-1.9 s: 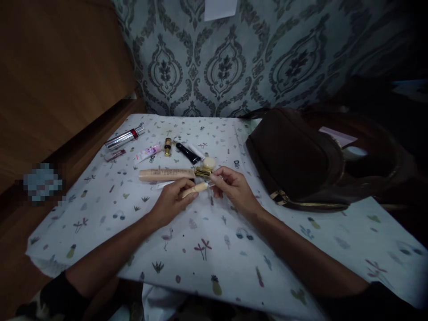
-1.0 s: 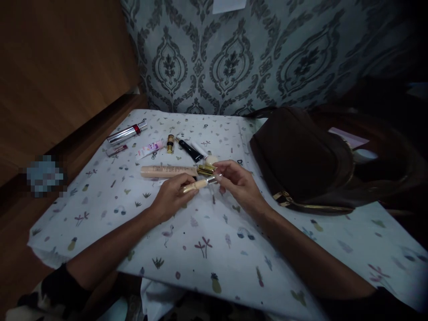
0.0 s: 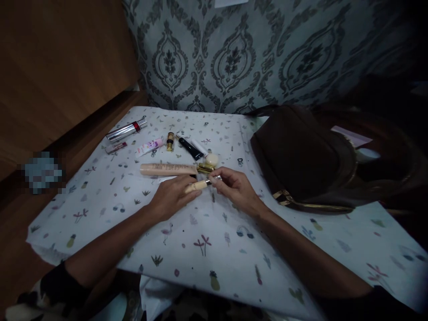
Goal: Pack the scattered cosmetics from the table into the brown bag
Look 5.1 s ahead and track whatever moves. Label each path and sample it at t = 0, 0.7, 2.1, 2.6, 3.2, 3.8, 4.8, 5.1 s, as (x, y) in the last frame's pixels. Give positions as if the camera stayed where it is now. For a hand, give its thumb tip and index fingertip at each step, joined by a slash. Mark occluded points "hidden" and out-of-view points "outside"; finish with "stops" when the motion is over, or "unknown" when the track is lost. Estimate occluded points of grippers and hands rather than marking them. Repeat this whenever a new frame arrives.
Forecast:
pink and white hand cream tube: (150, 146) (150, 146) (150, 146) (150, 146) (150, 146) (151, 144) (150, 137) (166, 136)
large peach foundation tube: (169, 169) (169, 169) (175, 169) (174, 168) (172, 163) (172, 157) stops
left hand: (199, 190)/(196, 187) (199, 193)/(188, 196) (174, 169)/(173, 173) (171, 167)/(171, 163) (163, 159)/(164, 154) (152, 148)/(150, 143) (152, 141)/(149, 137) (166, 140)/(164, 136)
right hand: (208, 178)/(208, 180) (204, 180)/(213, 192) (204, 184)/(206, 187) (199, 184)/(196, 186) (197, 182)/(197, 181) (201, 180)/(199, 178) (204, 181)/(198, 178) (205, 178)/(201, 173)

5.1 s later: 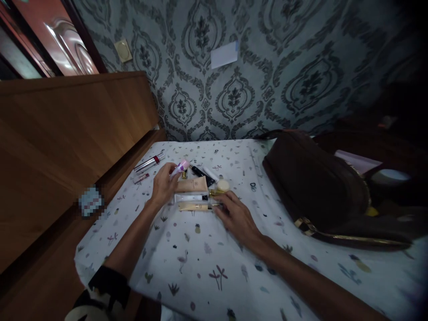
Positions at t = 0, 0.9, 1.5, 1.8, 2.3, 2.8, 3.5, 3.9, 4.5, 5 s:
pink and white hand cream tube: (179, 169) (216, 196) (215, 196) (218, 197) (216, 196) (238, 197) outside outside outside (351, 124)
left hand: (180, 172)/(178, 169) (209, 198)/(208, 198) (206, 199)/(206, 199) (207, 200)/(207, 200) (206, 200)/(205, 200) (225, 179)/(217, 192) (384, 212)/(347, 230) outside/(386, 222) (364, 187)/(377, 177) (349, 188)/(367, 173)
right hand: (215, 205)/(212, 201) (231, 187)/(234, 195) (231, 187)/(230, 192) (235, 185)/(232, 193) (232, 187)/(229, 192) (250, 204)/(251, 193) outside outside outside (346, 117)/(350, 125)

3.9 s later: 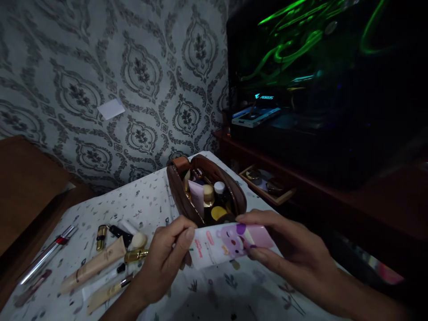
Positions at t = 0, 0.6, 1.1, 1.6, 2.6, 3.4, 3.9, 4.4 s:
pink and white hand cream tube: (231, 243) (208, 157) (186, 160) (185, 162) (188, 145) hidden hidden hidden
left hand: (193, 226)/(195, 247) (189, 216)/(193, 204) (184, 219)/(189, 203) stops
right hand: (247, 245)/(238, 219) (213, 154)/(214, 151) (181, 156)/(189, 158) (181, 160)/(185, 159) (177, 133)/(179, 139) unknown

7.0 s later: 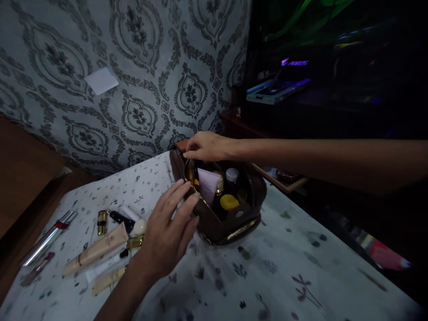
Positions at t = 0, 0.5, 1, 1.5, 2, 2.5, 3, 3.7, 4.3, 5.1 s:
silver cosmetic tubes with red band: (49, 237) (49, 237) (49, 237) (49, 237) (49, 237) (49, 237) (47, 234) (64, 241) (68, 240) (68, 247)
right hand: (185, 155)/(188, 158) (208, 176)/(206, 179) (215, 183)/(204, 180) (189, 302)/(172, 306) (147, 251)/(138, 236) (148, 248)/(137, 239) (148, 247)/(140, 243) stops

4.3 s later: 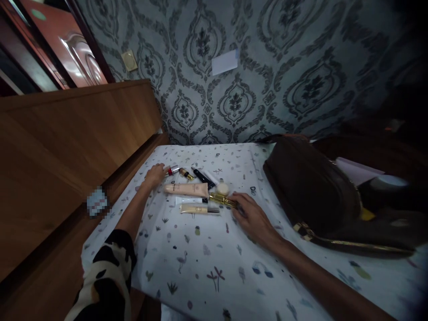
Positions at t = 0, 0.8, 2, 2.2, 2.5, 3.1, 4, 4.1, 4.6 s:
small gold and black lipstick: (186, 174) (186, 174) (186, 174) (186, 174) (186, 174) (192, 174) (192, 175) (195, 176) (188, 174)
left hand: (169, 167)/(165, 169) (169, 171)/(169, 174) (202, 210)/(201, 190) (208, 230)/(209, 203) (194, 199)/(200, 190) (186, 175)/(195, 172) (185, 171)/(191, 167) (190, 173)/(195, 169) (201, 182)/(208, 179)

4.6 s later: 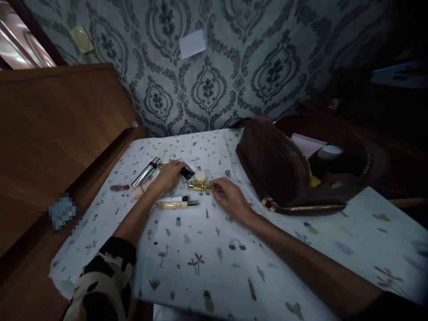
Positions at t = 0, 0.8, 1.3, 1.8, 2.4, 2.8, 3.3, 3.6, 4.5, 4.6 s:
black squeeze tube: (185, 172) (183, 170) (183, 170) (183, 170) (183, 170) (183, 170) (185, 171) (185, 171) (199, 160) (203, 164)
left hand: (179, 173)/(187, 169) (198, 191)/(195, 192) (197, 195)/(198, 191) (196, 194)/(197, 192) (197, 193)/(197, 192) (195, 195)/(195, 192) (181, 174)/(186, 170) (180, 172)/(186, 168) (205, 167)/(203, 163) (210, 168)/(208, 164)
right hand: (214, 192)/(208, 187) (212, 192)/(206, 189) (210, 194)/(205, 189) (211, 194)/(205, 189) (210, 193)/(205, 189) (210, 194)/(205, 190) (210, 194)/(207, 192) (211, 194)/(207, 191) (211, 188)/(208, 178) (211, 188)/(207, 178)

